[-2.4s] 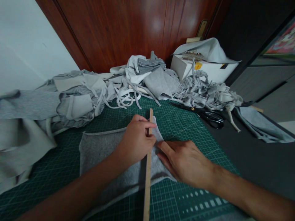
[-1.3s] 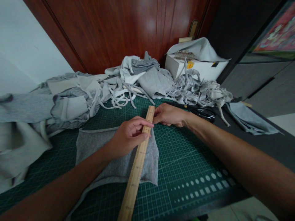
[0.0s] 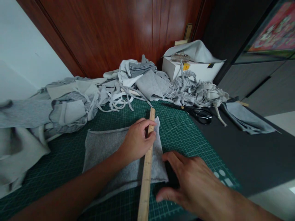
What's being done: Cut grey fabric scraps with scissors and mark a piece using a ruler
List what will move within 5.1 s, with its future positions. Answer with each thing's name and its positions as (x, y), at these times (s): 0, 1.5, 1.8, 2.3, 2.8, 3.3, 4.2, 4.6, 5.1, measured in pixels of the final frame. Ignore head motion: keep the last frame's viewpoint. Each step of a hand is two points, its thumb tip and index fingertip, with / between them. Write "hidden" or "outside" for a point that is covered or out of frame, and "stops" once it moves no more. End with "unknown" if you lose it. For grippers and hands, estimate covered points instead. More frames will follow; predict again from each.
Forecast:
wooden ruler: (148, 159) (148, 164) (148, 164) (149, 163) (148, 161) (148, 162) (165, 163) stops
rectangular grey fabric piece: (123, 157) (127, 157) (127, 156) (129, 156) stops
left hand: (153, 131)/(158, 128) (153, 133)/(161, 127) (155, 134)/(162, 128) (158, 133)/(161, 121) (155, 129)/(160, 118) (154, 128)/(159, 118) (161, 130)/(166, 125) (162, 134)/(163, 120) (162, 136)/(161, 121)
right hand: (156, 192)/(162, 168) (158, 142)/(166, 141) (164, 146)/(166, 141) (168, 149)/(163, 144) (161, 163)/(165, 165) (172, 175)/(158, 122) (173, 175)/(164, 136) (172, 175)/(162, 128) (168, 172)/(165, 131)

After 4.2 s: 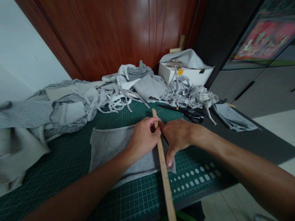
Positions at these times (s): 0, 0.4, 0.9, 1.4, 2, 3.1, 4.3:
left hand: (158, 129)/(163, 124) (159, 133)/(160, 120) (159, 134)/(158, 120) (158, 134)/(159, 125) (156, 135)/(157, 130) (166, 167)/(161, 124) (165, 168)/(160, 129)
right hand: (169, 169)/(161, 135) (169, 169)/(159, 127) (164, 166)/(162, 130) (165, 168)/(158, 130) (169, 172)/(158, 133) (169, 169)/(161, 131) (167, 165)/(163, 133)

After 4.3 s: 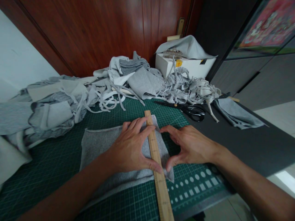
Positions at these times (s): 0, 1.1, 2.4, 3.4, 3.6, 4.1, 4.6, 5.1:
right hand: (163, 173)/(160, 134) (159, 168)/(155, 140) (159, 152)/(156, 139) (159, 158)/(154, 133) (160, 159)/(154, 131) (162, 168)/(155, 131) (165, 169)/(154, 131) (164, 161)/(155, 132)

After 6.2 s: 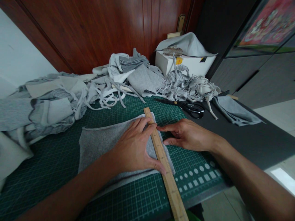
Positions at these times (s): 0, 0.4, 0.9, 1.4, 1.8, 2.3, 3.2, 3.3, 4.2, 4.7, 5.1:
pink tailor's chalk: hidden hidden hidden hidden hidden (155, 107) (153, 114) (153, 114) (154, 114) (153, 118) (155, 117)
left hand: (166, 170)/(160, 131) (165, 170)/(159, 128) (165, 170)/(158, 127) (165, 176)/(159, 127) (167, 176)/(158, 130) (163, 151)/(158, 132) (160, 150)/(155, 132) (162, 154)/(155, 132) (164, 159)/(156, 132) stops
right hand: (163, 144)/(156, 132) (163, 134)/(158, 128) (164, 126)/(162, 122) (169, 124)/(158, 119) (170, 119)/(164, 114) (151, 109)/(152, 112) (154, 113)/(153, 114) (154, 113)/(153, 114) (155, 113)/(154, 113) (157, 119)/(155, 121) (158, 118)/(157, 119)

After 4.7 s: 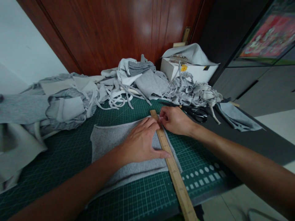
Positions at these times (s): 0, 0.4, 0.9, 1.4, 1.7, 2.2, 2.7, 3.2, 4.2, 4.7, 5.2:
pink tailor's chalk: (161, 119) (163, 118) (166, 132) (159, 115) (159, 116) (167, 130) (163, 125) (166, 133) (168, 138) (177, 160) (166, 133)
left hand: (171, 158)/(163, 133) (171, 158)/(164, 132) (171, 159)/(163, 133) (171, 159)/(163, 132) (171, 159)/(163, 132) (171, 159)/(163, 133) (171, 158)/(163, 133) (171, 158)/(163, 134) (171, 160)/(164, 133) (171, 159)/(164, 132) (175, 169)/(163, 136)
right hand: (164, 120)/(163, 122) (165, 119)/(164, 120) (167, 128)/(166, 131) (162, 115)/(160, 116) (162, 116)/(160, 117) (168, 129)/(168, 131) (165, 125)/(164, 127) (169, 133)/(168, 136) (170, 138)/(170, 143) (178, 159)/(183, 169) (170, 133)/(168, 135)

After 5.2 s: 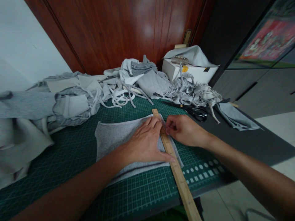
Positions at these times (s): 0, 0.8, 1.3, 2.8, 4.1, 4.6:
wooden ruler: (172, 159) (174, 160) (174, 162) (174, 158) (171, 159) (164, 161)
rectangular grey fabric piece: (135, 149) (135, 149) (135, 149) (135, 149) (135, 149) (129, 154)
pink tailor's chalk: (167, 131) (171, 141) (180, 162) (179, 139) (183, 127) hidden
left hand: (176, 164)/(164, 133) (175, 164)/(165, 132) (174, 161)/(165, 128) (176, 164)/(165, 132) (170, 161)/(169, 134) (156, 150)/(164, 144)
right hand: (171, 130)/(168, 132) (174, 141)/(173, 145) (182, 162)/(186, 172) (176, 140)/(176, 140) (179, 124)/(186, 126) (174, 156)/(169, 162)

